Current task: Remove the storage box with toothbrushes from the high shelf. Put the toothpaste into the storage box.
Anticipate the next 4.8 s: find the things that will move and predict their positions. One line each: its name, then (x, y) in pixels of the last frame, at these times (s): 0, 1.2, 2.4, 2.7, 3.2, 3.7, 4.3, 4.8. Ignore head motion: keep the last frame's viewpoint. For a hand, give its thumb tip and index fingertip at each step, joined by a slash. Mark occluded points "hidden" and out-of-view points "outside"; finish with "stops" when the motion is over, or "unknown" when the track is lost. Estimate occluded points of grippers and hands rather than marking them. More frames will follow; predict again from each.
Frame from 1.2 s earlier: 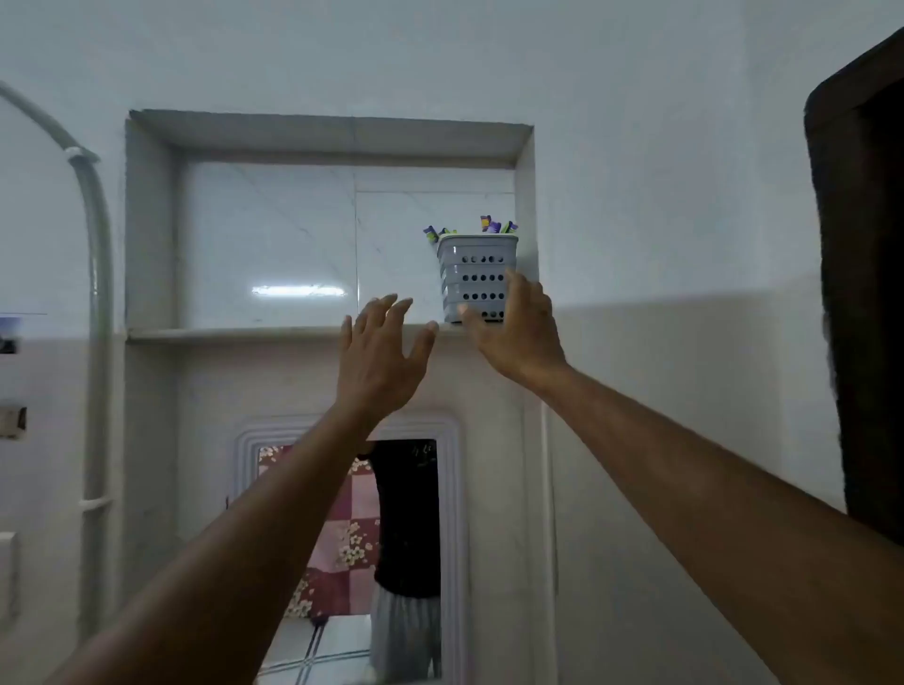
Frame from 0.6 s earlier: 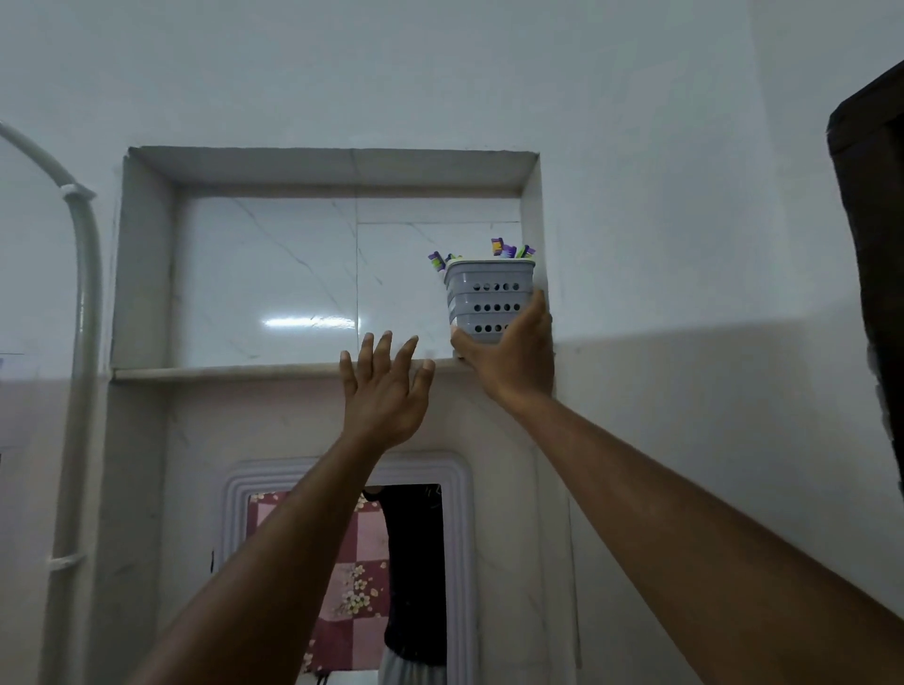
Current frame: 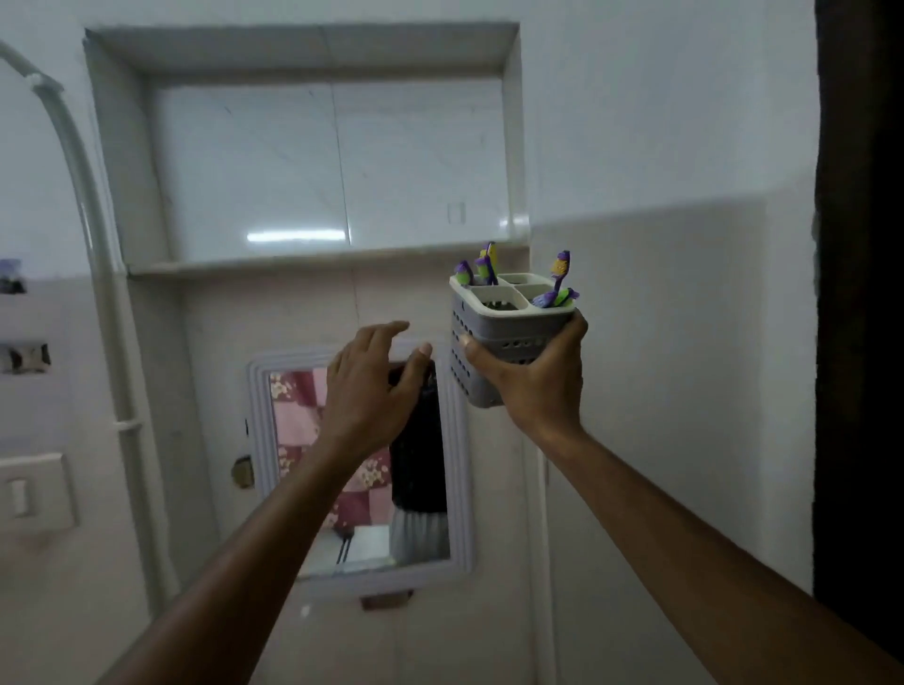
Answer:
gray perforated storage box with toothbrushes: (508, 340) outside outside outside outside outside outside outside
left hand: (424, 348)/(406, 323) outside outside/(446, 683) (438, 674)/(434, 666) outside outside outside outside
right hand: (463, 338)/(549, 299) outside outside outside outside outside outside outside

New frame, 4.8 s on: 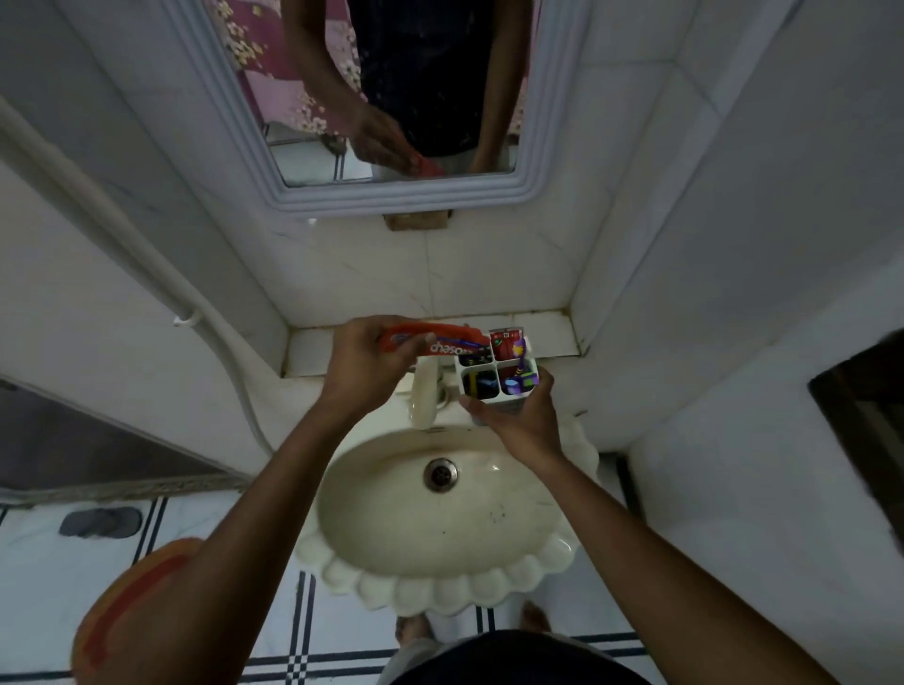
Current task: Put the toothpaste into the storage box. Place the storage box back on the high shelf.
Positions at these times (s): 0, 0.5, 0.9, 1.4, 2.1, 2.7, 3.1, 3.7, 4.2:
gray perforated storage box with toothbrushes: (497, 376) (502, 377) (502, 380) (497, 372) (575, 285) hidden hidden hidden hidden
red toothpaste tube with white cap: (507, 345) (510, 348) (513, 355) (507, 347) (604, 191) hidden hidden hidden hidden
orange-red Closeup toothpaste tube: (436, 339) (488, 380) (488, 384) (478, 373) (556, 205) hidden hidden hidden hidden
left hand: (427, 336)/(425, 327) (480, 354)/(479, 352) (474, 359)/(474, 355) (443, 334)/(434, 330) (470, 242)/(438, 203) unknown
right hand: (460, 399)/(523, 366) (462, 404)/(526, 368) (458, 410)/(530, 371) (457, 401)/(528, 355) (524, 275)/(636, 204) unknown

